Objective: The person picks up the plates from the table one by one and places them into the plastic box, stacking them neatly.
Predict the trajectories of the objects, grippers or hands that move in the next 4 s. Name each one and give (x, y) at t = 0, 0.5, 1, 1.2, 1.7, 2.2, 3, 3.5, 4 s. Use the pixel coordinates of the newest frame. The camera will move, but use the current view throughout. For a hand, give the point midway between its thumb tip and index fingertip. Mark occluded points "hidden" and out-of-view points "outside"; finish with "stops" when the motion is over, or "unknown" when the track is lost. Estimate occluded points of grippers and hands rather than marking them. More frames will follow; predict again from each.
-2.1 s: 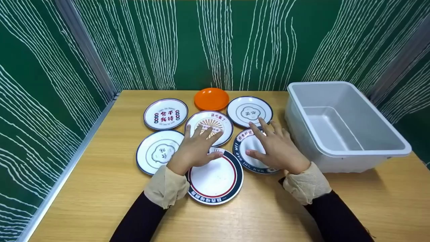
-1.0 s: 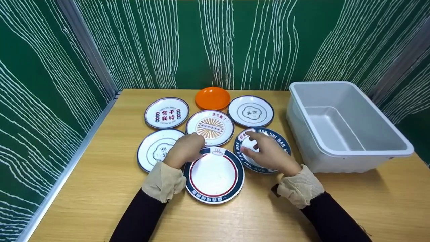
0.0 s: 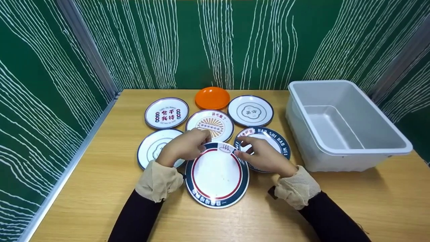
navy-rimmed plate with red ring: (217, 175) (223, 165) (243, 149) (254, 139) (296, 108) (340, 91) (346, 97) (336, 105) (329, 115)
left hand: (217, 146) (219, 136) (210, 124) (198, 122) (174, 125) (166, 131) (160, 138) stops
right hand: (243, 145) (248, 146) (270, 131) (283, 121) (334, 101) (377, 94) (373, 99) (361, 107) (361, 112)

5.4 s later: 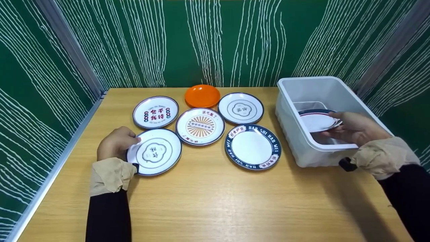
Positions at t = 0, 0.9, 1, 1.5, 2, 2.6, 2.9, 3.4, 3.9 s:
navy-rimmed plate with red ring: (313, 121) (312, 126) (313, 131) stops
white plate with cloud outline motif: (155, 153) (154, 152) (154, 152) (155, 147) (188, 128) (222, 115) (227, 113) (261, 99) (318, 93)
left hand: (148, 139) (141, 142) (142, 140) (144, 129) (172, 115) (200, 110) (206, 110) (197, 116) (192, 124)
right hand: (335, 115) (344, 104) (346, 100) (327, 94) (286, 103) (256, 107) (257, 110) (292, 98) (348, 90)

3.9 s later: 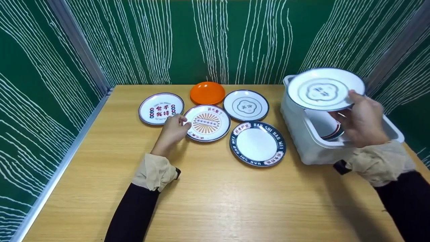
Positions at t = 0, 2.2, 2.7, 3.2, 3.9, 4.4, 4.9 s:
white plate with cloud outline motif: (325, 89) hidden (318, 119) (322, 119) stops
white plate with orange sunburst: (206, 123) (202, 123) (202, 122) (202, 119) (213, 99) (225, 101) (233, 101)
left hand: (197, 121) (188, 120) (190, 120) (189, 117) (199, 104) (209, 106) (212, 107)

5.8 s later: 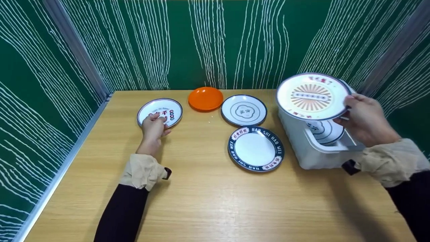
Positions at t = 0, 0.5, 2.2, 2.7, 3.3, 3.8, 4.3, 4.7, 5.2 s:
white plate with orange sunburst: (313, 97) (335, 103) (316, 121) (313, 123) (321, 129) stops
white plate with red Chinese characters: (160, 114) (160, 114) (159, 114) (159, 114) (165, 113) (196, 108) (227, 112) (244, 119) (258, 112)
left hand: (171, 116) (153, 120) (149, 124) (149, 123) (157, 119) (183, 112) (209, 115) (225, 122) (233, 121)
right hand: (350, 92) (373, 101) (350, 106) (344, 110) (341, 97) (315, 90) (288, 103) (281, 116) (297, 110)

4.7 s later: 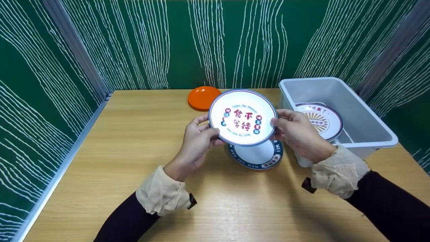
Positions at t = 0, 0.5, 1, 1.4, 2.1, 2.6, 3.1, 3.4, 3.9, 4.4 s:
white plate with red Chinese characters: (243, 118) (256, 110) (295, 94) (323, 95) (332, 105) (323, 116) (317, 116) (318, 119) (319, 124) (320, 129)
navy-rimmed plate with white lettering: (255, 149) (255, 149) (255, 149) (255, 149) (256, 147) (257, 146) (257, 146) (255, 146) (253, 146) (249, 137)
left hand: (224, 121) (232, 119) (233, 137) (234, 139) (242, 146) (245, 141) (246, 140) (245, 138) (243, 138) (238, 129)
right hand: (280, 114) (295, 108) (330, 98) (357, 94) (365, 101) (354, 110) (345, 109) (351, 106) unknown

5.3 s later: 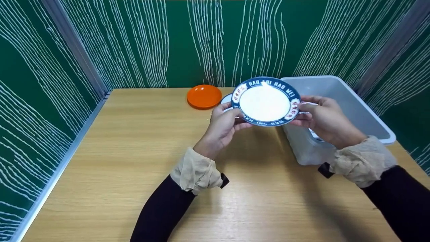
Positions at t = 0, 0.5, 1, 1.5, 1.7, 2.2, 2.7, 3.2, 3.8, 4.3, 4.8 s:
navy-rimmed plate with white lettering: (265, 101) (285, 95) (324, 95) (328, 103) (329, 106) (326, 111) (326, 115) (322, 116) (317, 118) stops
small orange plate: (204, 96) (204, 96) (204, 96) (205, 96) (205, 96) (205, 96) (205, 98) (203, 100) (203, 96) (211, 92) (231, 91)
left hand: (248, 105) (233, 104) (209, 105) (204, 103) (202, 104) (202, 104) (200, 105) (198, 107) (197, 102) (203, 98) (218, 99)
right hand: (305, 100) (324, 97) (361, 97) unknown

